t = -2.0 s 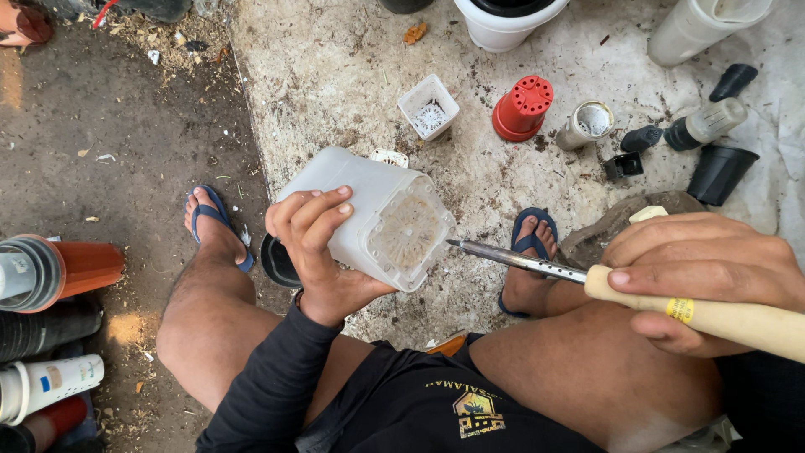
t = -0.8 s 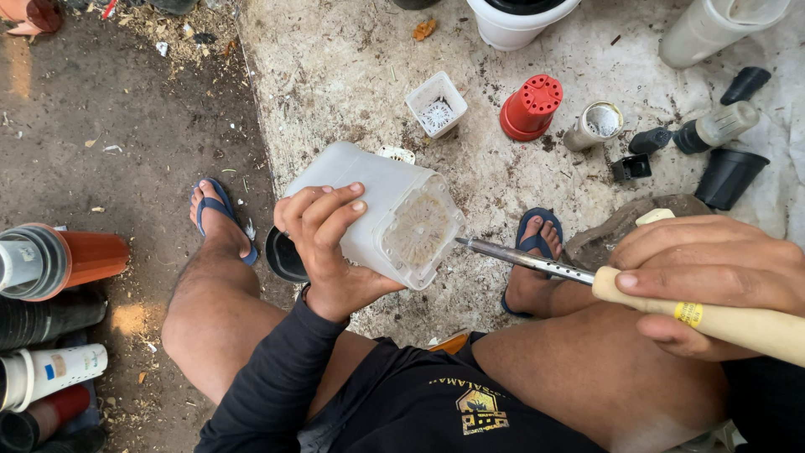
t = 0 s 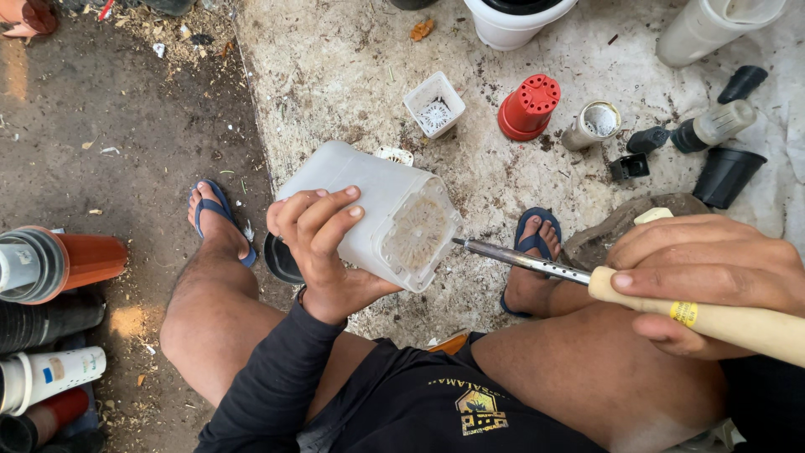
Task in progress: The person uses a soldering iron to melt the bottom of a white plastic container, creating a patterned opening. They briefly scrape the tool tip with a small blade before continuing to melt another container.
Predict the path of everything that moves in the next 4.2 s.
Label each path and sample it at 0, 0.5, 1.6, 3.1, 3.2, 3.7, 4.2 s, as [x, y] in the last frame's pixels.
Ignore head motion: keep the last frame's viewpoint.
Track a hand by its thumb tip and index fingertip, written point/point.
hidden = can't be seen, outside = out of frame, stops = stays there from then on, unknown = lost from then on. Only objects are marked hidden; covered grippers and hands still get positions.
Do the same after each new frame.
soldering iron with cream handle: [624, 288] [622, 288] [622, 286] [617, 303] [617, 303] [615, 302] [610, 299]
right hand: [635, 325]/[631, 277] [633, 328]/[624, 278] [632, 324]/[625, 276] [651, 346]/[633, 293] [650, 345]/[632, 293] [645, 345]/[629, 291] [639, 344]/[621, 291]

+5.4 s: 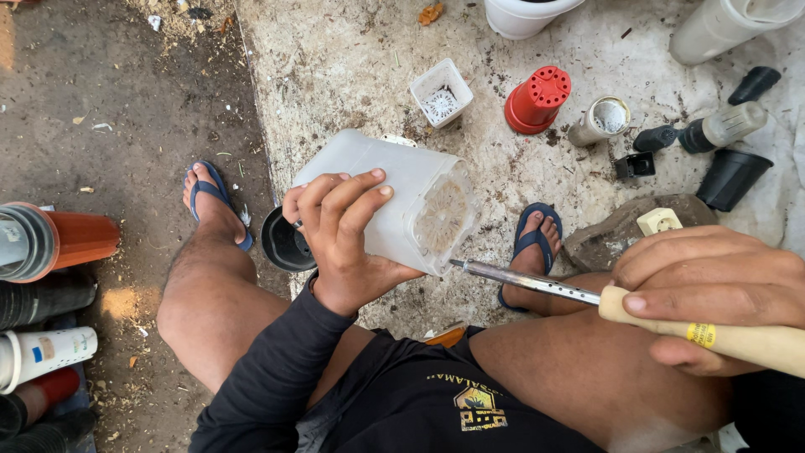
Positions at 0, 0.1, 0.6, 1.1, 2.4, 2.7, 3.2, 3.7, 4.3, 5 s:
soldering iron with cream handle: [631, 307] [631, 307] [628, 304] [624, 304] [653, 302] [637, 305] [628, 303] stops
right hand: [659, 353]/[642, 296] [659, 351]/[643, 297] [653, 348]/[641, 291] [645, 349]/[629, 291] [688, 350]/[669, 292] [687, 352]/[663, 298] [674, 352]/[650, 294] [673, 355]/[651, 295] [669, 356]/[647, 297] [657, 349]/[640, 293]

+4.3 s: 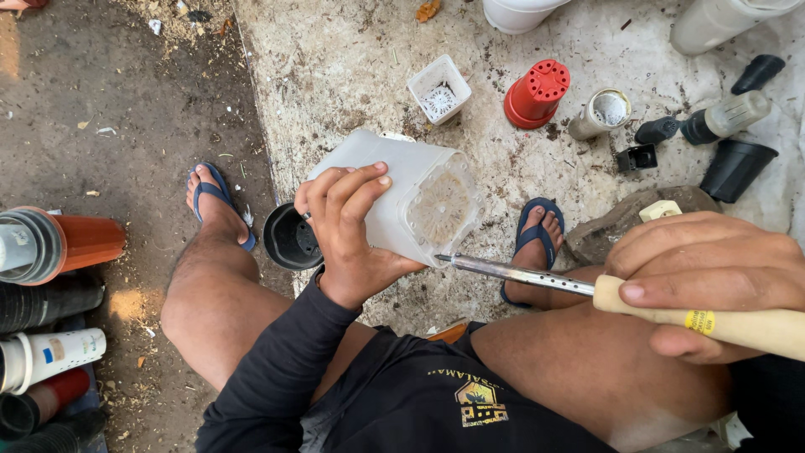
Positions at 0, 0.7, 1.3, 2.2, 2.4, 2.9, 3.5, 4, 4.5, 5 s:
soldering iron with cream handle: [623, 297] [619, 295] [618, 294] [616, 292] [615, 292] [615, 294] [643, 287] [627, 276] [625, 280] [622, 286]
right hand: [664, 345]/[641, 287] [652, 338]/[634, 282] [650, 340]/[630, 279] [646, 339]/[624, 278] [644, 340]/[622, 278] [647, 341]/[624, 281] [696, 335]/[660, 278] [674, 321]/[646, 262] [668, 328]/[641, 267] [658, 331]/[640, 274]

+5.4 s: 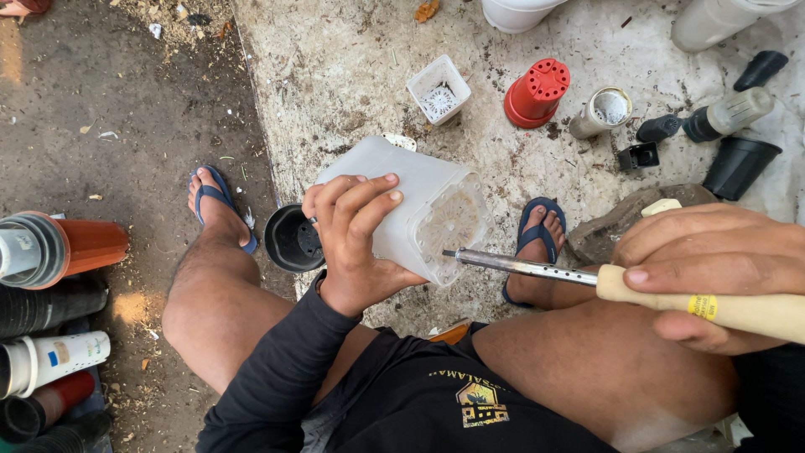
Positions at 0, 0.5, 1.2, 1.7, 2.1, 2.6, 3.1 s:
soldering iron with cream handle: [626, 286] [634, 280] [624, 297] [624, 305] [619, 298] [624, 287] [617, 292]
right hand: [662, 332]/[643, 272] [667, 322]/[649, 265] [658, 345]/[638, 288] [655, 352]/[638, 295] [652, 345]/[636, 287] [657, 336]/[636, 276] [644, 339]/[628, 282]

